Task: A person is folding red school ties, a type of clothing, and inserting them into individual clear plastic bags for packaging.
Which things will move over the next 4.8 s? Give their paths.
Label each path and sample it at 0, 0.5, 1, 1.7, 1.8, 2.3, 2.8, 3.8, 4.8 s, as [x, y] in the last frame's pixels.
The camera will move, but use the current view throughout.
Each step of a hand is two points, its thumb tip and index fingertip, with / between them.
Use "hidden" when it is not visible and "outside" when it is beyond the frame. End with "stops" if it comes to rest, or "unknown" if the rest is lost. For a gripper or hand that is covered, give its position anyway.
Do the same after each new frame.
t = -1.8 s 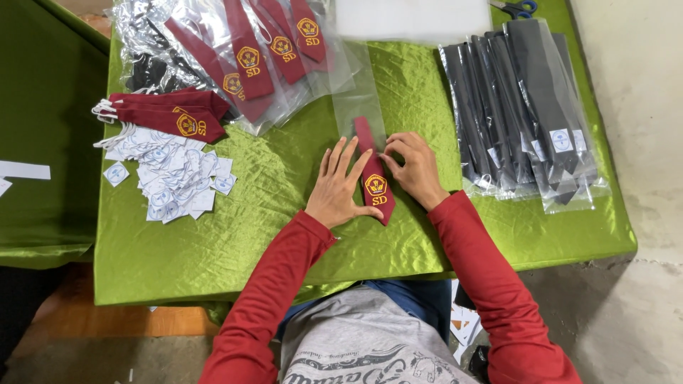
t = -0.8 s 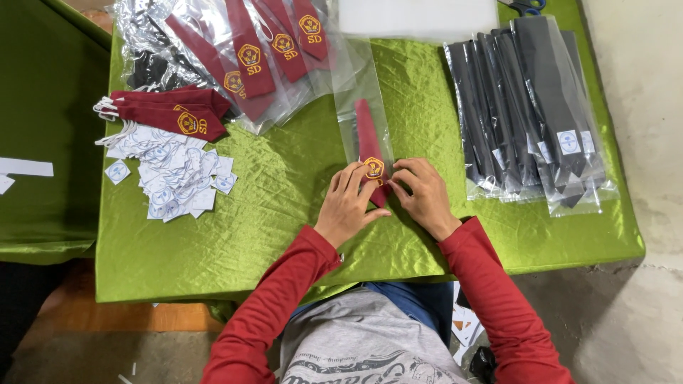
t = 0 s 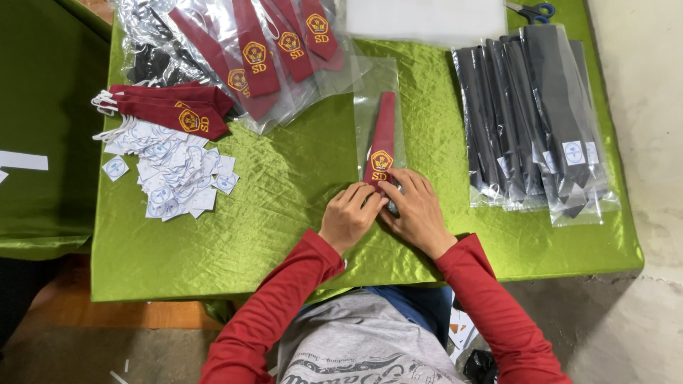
red school tie with yellow SD emblem: [382, 144] [380, 136] [391, 131] [389, 136] [390, 136] [389, 135] [387, 133] [384, 129] [376, 127]
left hand: [383, 198]/[377, 197] [385, 203]/[383, 203] [386, 207]/[386, 204] [381, 207]/[383, 180] [383, 210]/[384, 180] [391, 210]/[384, 178] [390, 212]/[388, 182] [362, 128]/[351, 118] [378, 136]/[369, 121]
right hand: [384, 206]/[381, 184] [391, 190]/[389, 188] [391, 188]/[404, 194] [388, 215]/[382, 207] [388, 201]/[378, 185] [388, 129]/[385, 103] [403, 88]/[404, 65] [397, 89]/[409, 75] [387, 102]/[394, 75]

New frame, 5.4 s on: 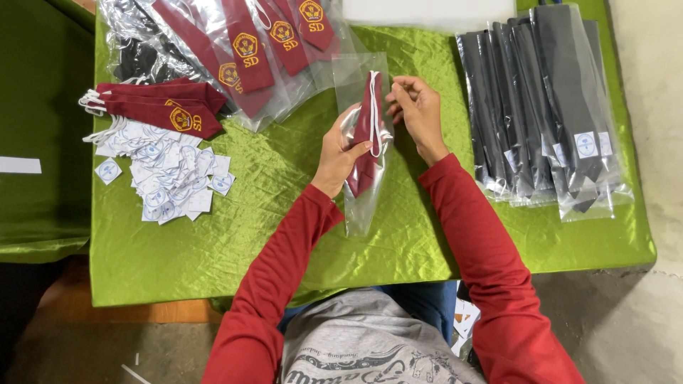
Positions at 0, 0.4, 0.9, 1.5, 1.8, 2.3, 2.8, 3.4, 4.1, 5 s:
red school tie with yellow SD emblem: [366, 134] [370, 137] [369, 141] [374, 130] [357, 106] [370, 119] [370, 125] [395, 96] [352, 46] [376, 21]
clear plastic bag: [363, 141] [370, 141] [371, 146] [377, 144] [358, 117] [379, 121] [381, 113] [403, 102] [362, 60] [378, 38]
left hand: [375, 148]/[360, 108] [380, 151]/[362, 106] [377, 152]/[364, 109] [382, 162]/[378, 124] [361, 146]/[351, 109] [388, 154]/[369, 106] [372, 135]/[368, 129] [399, 176]/[399, 148] [381, 150]/[386, 144] [381, 161]/[387, 134]
right hand: [396, 86]/[394, 81] [364, 103]/[371, 108] [386, 83]/[378, 100] [377, 91]/[382, 112] [372, 100]/[386, 83] [351, 95]/[347, 105] [373, 102]/[371, 85] [402, 71]/[397, 65] [367, 59]/[369, 46] [384, 115]/[390, 96]

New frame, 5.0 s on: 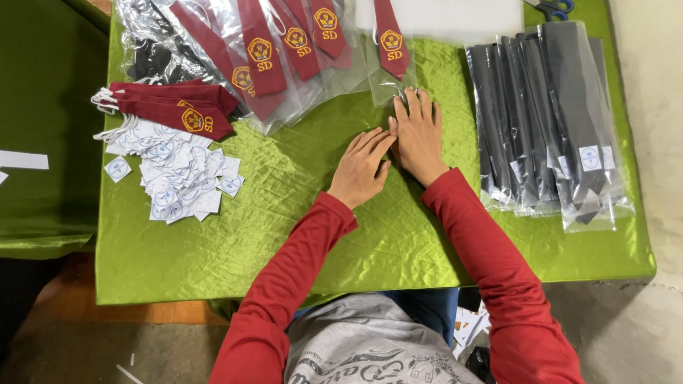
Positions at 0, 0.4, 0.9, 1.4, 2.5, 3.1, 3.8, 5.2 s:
red school tie with yellow SD emblem: [175, 114] [175, 114] [175, 114] [175, 114] [347, 130] [372, 125] [385, 123] [391, 125]
left hand: [387, 164]/[394, 137] [387, 161]/[393, 143] [388, 159]/[391, 145] [309, 114]/[307, 107] [372, 143]/[379, 115] [343, 132]/[327, 130] [327, 121]/[310, 144] [308, 120]/[304, 119]
right hand: [391, 118]/[398, 100] [393, 110]/[404, 99] [400, 106]/[399, 95] [418, 99]/[419, 88] [391, 121]/[387, 115] [424, 125]/[416, 113] [435, 118]/[435, 105] [434, 113]/[443, 121]

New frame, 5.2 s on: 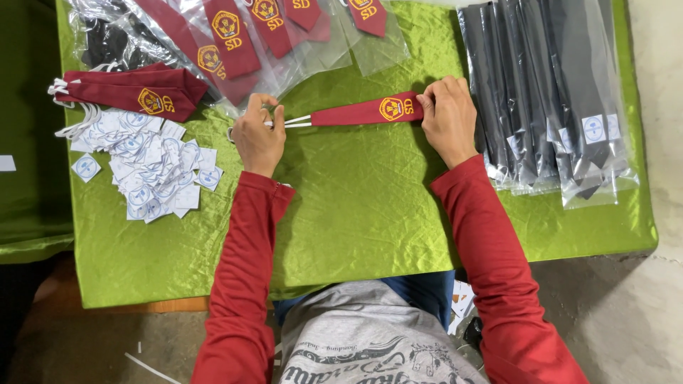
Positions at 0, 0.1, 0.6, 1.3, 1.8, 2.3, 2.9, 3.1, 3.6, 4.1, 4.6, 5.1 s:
red school tie with yellow SD emblem: [371, 111] [376, 110] [378, 111] [375, 106] [394, 98] [354, 112] [338, 129] [325, 124] [347, 109] [349, 107] [360, 96] [360, 100]
left hand: [281, 109]/[275, 108] [273, 110]/[271, 109] [271, 115]/[272, 114] [277, 101]/[269, 95] [221, 113]/[216, 106] [300, 101]/[291, 91] [333, 115]/[355, 104] [296, 107]/[329, 124] [301, 107]/[308, 108] [302, 106]/[308, 104] [352, 128]/[346, 114] [341, 136]/[342, 116]
right hand: [419, 94]/[429, 102] [422, 94]/[433, 101] [426, 93]/[437, 101] [425, 90]/[434, 99] [447, 81]/[454, 91] [399, 99]/[407, 107] [366, 145]/[356, 93] [355, 152]/[351, 145] [402, 97]/[403, 107] [402, 93]/[401, 103] [340, 142]/[355, 111] [365, 123]/[367, 131]

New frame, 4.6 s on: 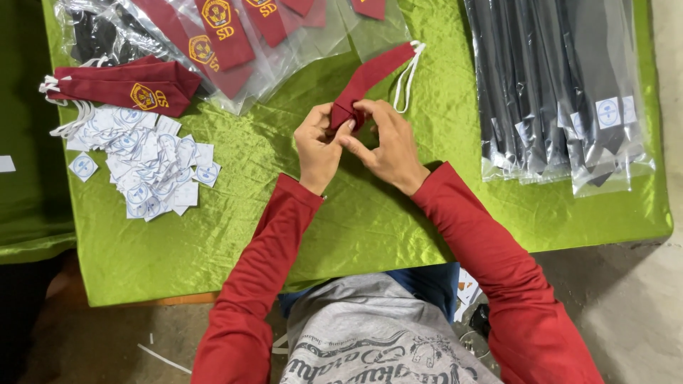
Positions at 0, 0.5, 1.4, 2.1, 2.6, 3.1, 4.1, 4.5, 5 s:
red school tie with yellow SD emblem: [359, 87] [359, 91] [353, 113] [343, 111] [347, 114] [338, 117] [342, 118] [348, 126] [364, 118]
left hand: [352, 120]/[345, 106] [341, 129]/[341, 108] [355, 122]/[356, 98] [320, 103]/[322, 98] [365, 125]/[343, 131] [342, 123]/[338, 138] [355, 126]/[349, 106] [346, 116]/[349, 113] [365, 130]/[349, 133]
right hand: [339, 136]/[354, 102] [365, 115]/[368, 124] [353, 121]/[358, 114] [378, 103]/[376, 123] [359, 122]/[358, 140] [369, 131]/[366, 133] [370, 134]/[353, 124] [364, 122]/[361, 97] [387, 89]/[379, 110]

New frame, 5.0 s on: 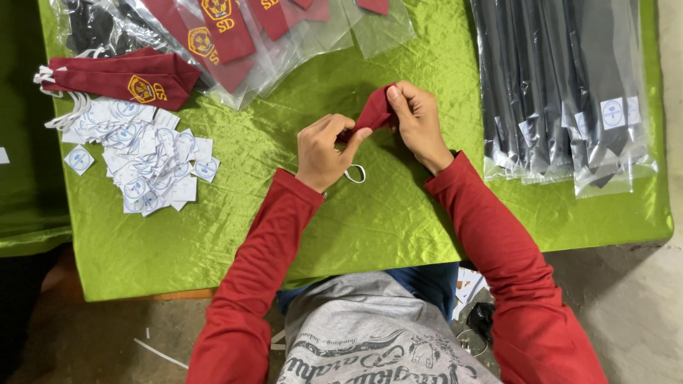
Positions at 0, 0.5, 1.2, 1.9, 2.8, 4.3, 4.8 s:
red school tie with yellow SD emblem: [367, 115] [344, 119] [367, 150] [359, 155] [363, 165] [369, 155] [369, 153]
left hand: [368, 128]/[352, 131] [339, 126]/[353, 112] [373, 139]/[363, 117] [379, 135]/[367, 104] [377, 136]/[358, 156] [361, 118]/[352, 104] [361, 114]/[356, 112]
right hand: [391, 86]/[383, 107] [364, 130]/[373, 129] [364, 111]/[358, 110] [367, 113]/[334, 113] [371, 95]/[361, 107] outside outside

